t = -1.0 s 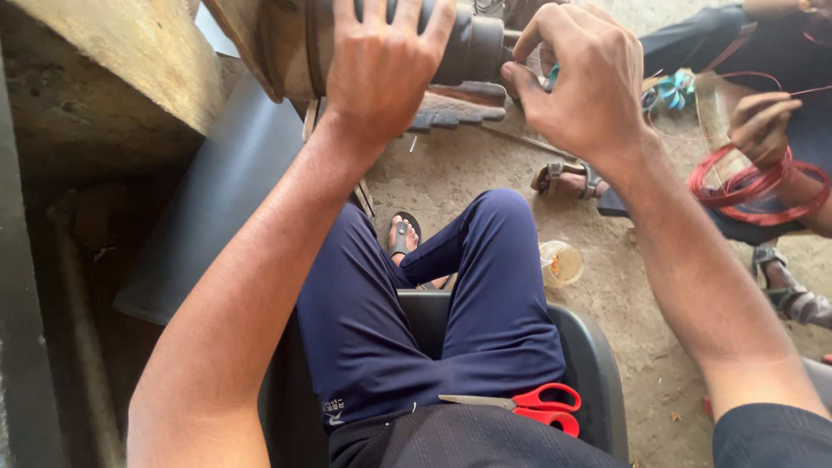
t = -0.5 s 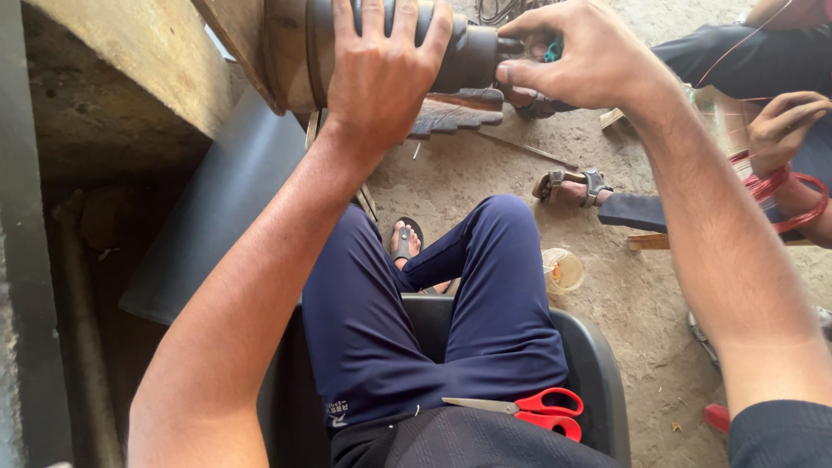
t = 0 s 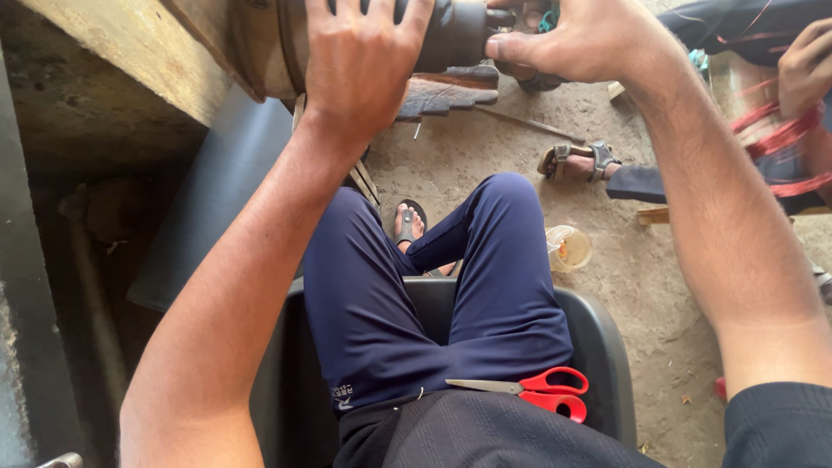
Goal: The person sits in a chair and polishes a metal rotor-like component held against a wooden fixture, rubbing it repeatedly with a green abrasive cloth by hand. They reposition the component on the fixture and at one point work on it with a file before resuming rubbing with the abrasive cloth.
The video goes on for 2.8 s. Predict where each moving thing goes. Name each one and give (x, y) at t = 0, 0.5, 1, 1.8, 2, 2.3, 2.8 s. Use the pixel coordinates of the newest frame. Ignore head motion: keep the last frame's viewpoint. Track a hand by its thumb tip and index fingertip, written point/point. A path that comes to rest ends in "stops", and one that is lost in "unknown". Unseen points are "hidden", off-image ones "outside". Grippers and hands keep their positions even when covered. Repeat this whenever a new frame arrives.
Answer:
dark metal cylindrical rotor component: (370, 35) (368, 34) (367, 36) (367, 39) (364, 40) (364, 44) (372, 55)
left hand: (385, 39)/outside (378, 53)/outside (377, 58)/outside (453, 87)/outside (423, 78)/(408, 1) (414, 75)/(419, 2) (411, 62)/outside
right hand: (495, 50)/(514, 23) (491, 52)/(517, 39) (490, 51)/(506, 45) (485, 59)/(506, 40) (487, 61)/(506, 38) (487, 60)/(514, 44) (490, 55)/(492, 31)

